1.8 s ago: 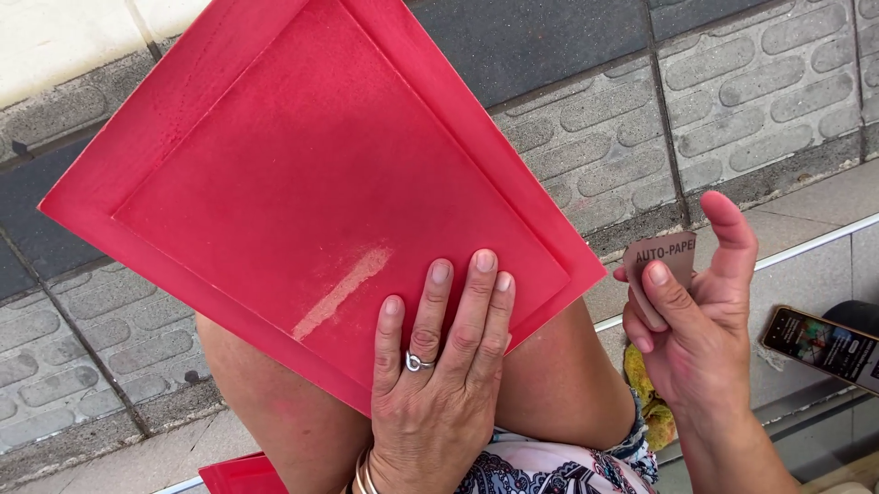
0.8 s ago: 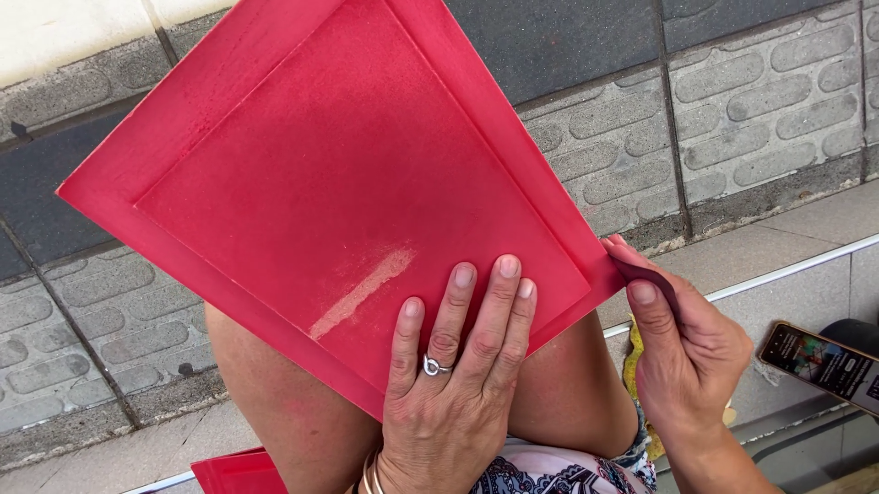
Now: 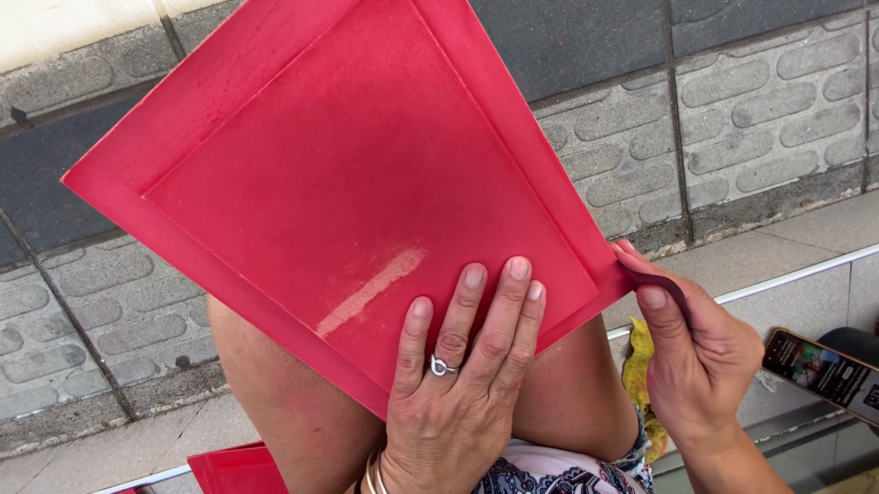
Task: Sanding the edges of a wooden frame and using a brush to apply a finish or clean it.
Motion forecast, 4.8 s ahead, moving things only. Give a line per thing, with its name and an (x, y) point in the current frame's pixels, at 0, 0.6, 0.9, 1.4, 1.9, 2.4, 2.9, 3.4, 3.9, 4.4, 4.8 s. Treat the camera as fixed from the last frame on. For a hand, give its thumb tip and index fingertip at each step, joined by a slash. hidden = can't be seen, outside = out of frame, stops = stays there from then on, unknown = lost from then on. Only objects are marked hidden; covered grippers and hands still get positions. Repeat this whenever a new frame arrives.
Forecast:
red wooden picture frame with yellow pattern: (360, 185) (354, 189) (358, 185) (375, 193) (374, 190) (405, 205) (461, 274) (433, 255) (426, 249) (420, 240) (426, 226)
small piece of sandpaper: (657, 285) (634, 251) (661, 293) (653, 280) (675, 309) (675, 265) (624, 26) (630, 103) (649, 271) (636, 240) (620, 76)
left hand: (517, 356)/(539, 289) (515, 353)/(533, 288) (516, 356)/(536, 287) (517, 359)/(539, 291) (517, 358)/(545, 294) (510, 373)/(481, 295) (403, 359)/(223, 282) (478, 394)/(353, 296) (478, 370)/(355, 286) (473, 363)/(355, 275) (468, 358)/(353, 268)
right hand: (641, 290)/(626, 257) (622, 260)/(607, 226) (642, 298)/(629, 264) (633, 280)/(625, 246) (674, 312)/(657, 281) (647, 290)/(661, 217) (634, 66)/(588, 41) (630, 126)/(605, 82) (637, 287)/(632, 238) (625, 258)/(621, 211) (610, 110)/(595, 65)

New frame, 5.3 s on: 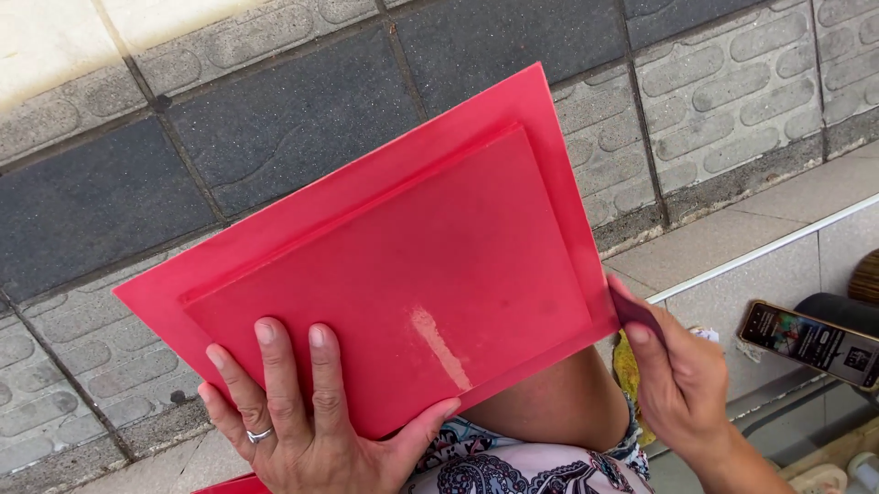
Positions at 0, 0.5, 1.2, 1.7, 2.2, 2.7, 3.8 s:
red wooden picture frame with yellow pattern: (391, 268) (392, 268) (427, 340) (414, 319) (454, 330) (415, 338) (450, 397)
small piece of sandpaper: (636, 314) (619, 276) (655, 318) (664, 291) (759, 167) (626, 162) (657, 262)
left hand: (462, 410)/(329, 335) (461, 410)/(324, 338) (367, 318)/(284, 201) (353, 286)/(329, 236) (341, 329)/(292, 299) (385, 438)/(356, 409) (364, 473)/(379, 477)
right hand: (630, 327)/(619, 282) (615, 297)/(599, 251) (680, 331)/(630, 288) (693, 310)/(636, 252) (746, 209)/(694, 181) (616, 212)/(566, 147) (695, 291)/(644, 246)

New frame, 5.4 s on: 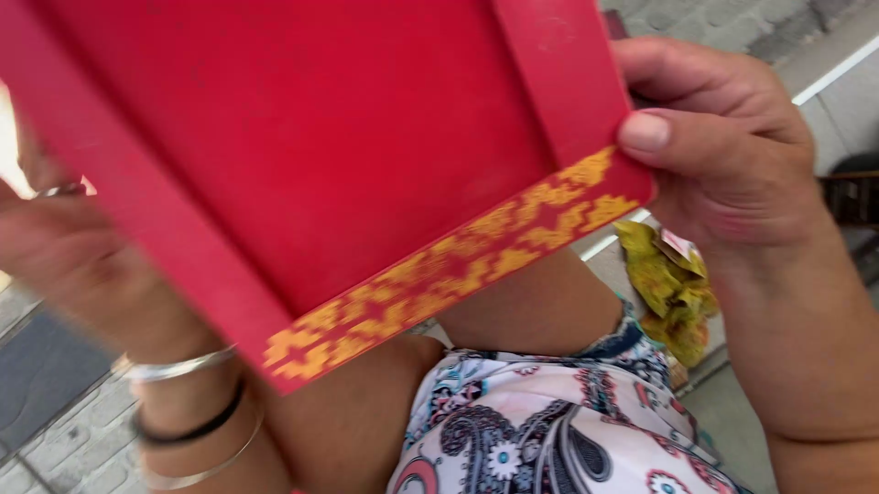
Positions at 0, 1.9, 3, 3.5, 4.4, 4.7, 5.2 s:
red wooden picture frame with yellow pattern: (336, 117) (19, 64) (138, 59) (248, 76) (244, 71) (214, 42) (207, 109)
paintbrush with turquoise handle: hidden hidden (408, 237) (328, 173) outside outside (301, 59)
left hand: (133, 133)/(19, 131) (109, 191)/(49, 175) (179, 206)/(164, 198) (228, 200)/(183, 163) (327, 234)/(142, 141) (307, 185)/(244, 120) (227, 210)/(218, 211)

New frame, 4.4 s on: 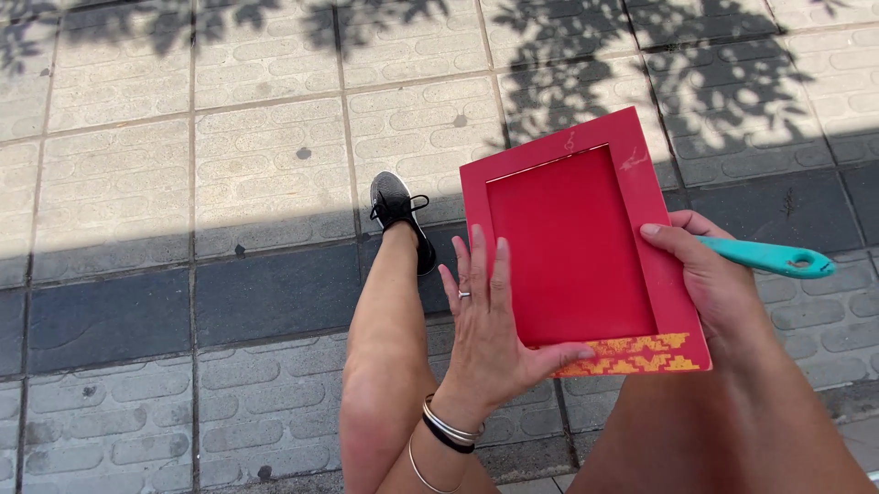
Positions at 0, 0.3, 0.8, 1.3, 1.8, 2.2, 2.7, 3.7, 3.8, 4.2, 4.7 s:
red wooden picture frame with yellow pattern: (577, 247) (572, 228) (548, 254) (540, 261) (532, 207) (516, 194) (512, 196) (513, 227) (528, 231) (518, 244) (425, 168)
paintbrush with turquoise handle: (728, 251) (716, 244) (657, 274) (696, 223) (561, 435) (612, 410) (698, 300) (725, 98) (731, 47) (729, 81) hidden
left hand: (584, 356)/(512, 253) (565, 318)/(570, 271) (517, 306)/(508, 304) (502, 302)/(497, 299) (413, 289)/(446, 273) (386, 283)/(418, 260) (387, 283)/(419, 261) (389, 284)/(424, 270) (388, 284)/(422, 269) (383, 290)/(416, 274) (337, 287)/(360, 249)
right hand: (658, 229)/(659, 229) (663, 207)/(654, 215) (594, 246)/(598, 214) (608, 220)/(614, 187) (530, 362)/(517, 334) (570, 362)/(561, 337) (639, 259)/(637, 234) (672, 133)/(649, 114) (664, 84)/(642, 66) (657, 128)/(636, 113) unknown

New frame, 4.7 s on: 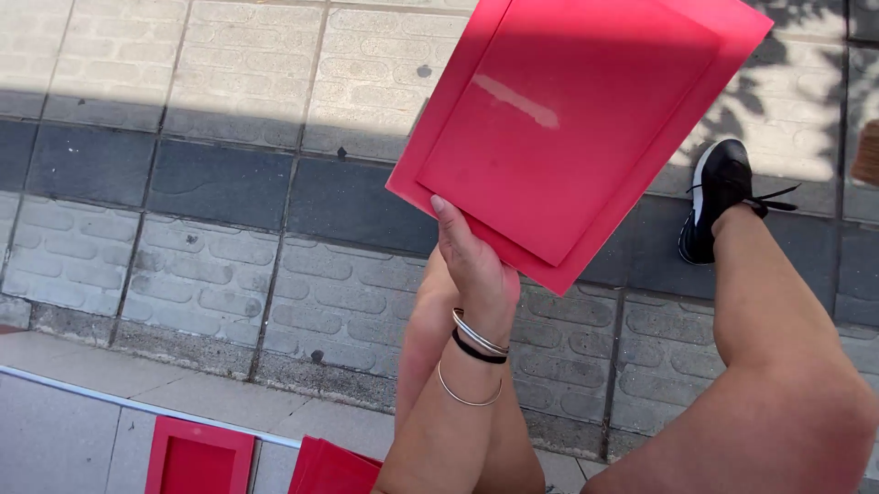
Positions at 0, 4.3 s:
red wooden picture frame with yellow pattern: (570, 110) (556, 262)
left hand: (436, 208)/(465, 178) (503, 358)/(479, 291)

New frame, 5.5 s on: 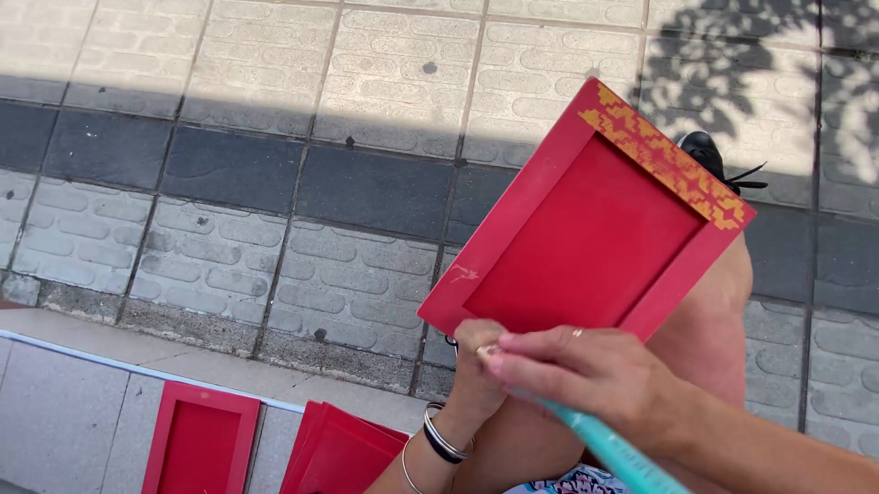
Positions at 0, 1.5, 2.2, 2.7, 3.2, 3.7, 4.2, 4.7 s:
red wooden picture frame with yellow pattern: (588, 240) (520, 286) (569, 289) (545, 275) stops
small piece of sandpaper: hidden outside (726, 413) (707, 349) (632, 344) (663, 313) (592, 349) (636, 313)
paintbrush with turquoise handle: (584, 429) outside hidden hidden hidden hidden hidden hidden
left hand: (518, 355)/(501, 339) (458, 337)/(456, 303) (507, 343)/(478, 323) (482, 336)/(453, 314) (485, 338)/(453, 318) stops
right hand: (529, 398)/(494, 365) outside (699, 416)/(778, 407) (689, 365)/(702, 347) (639, 347)/(627, 334) (652, 343)/(644, 330) (595, 388)/(584, 357) (609, 369)/(604, 337)

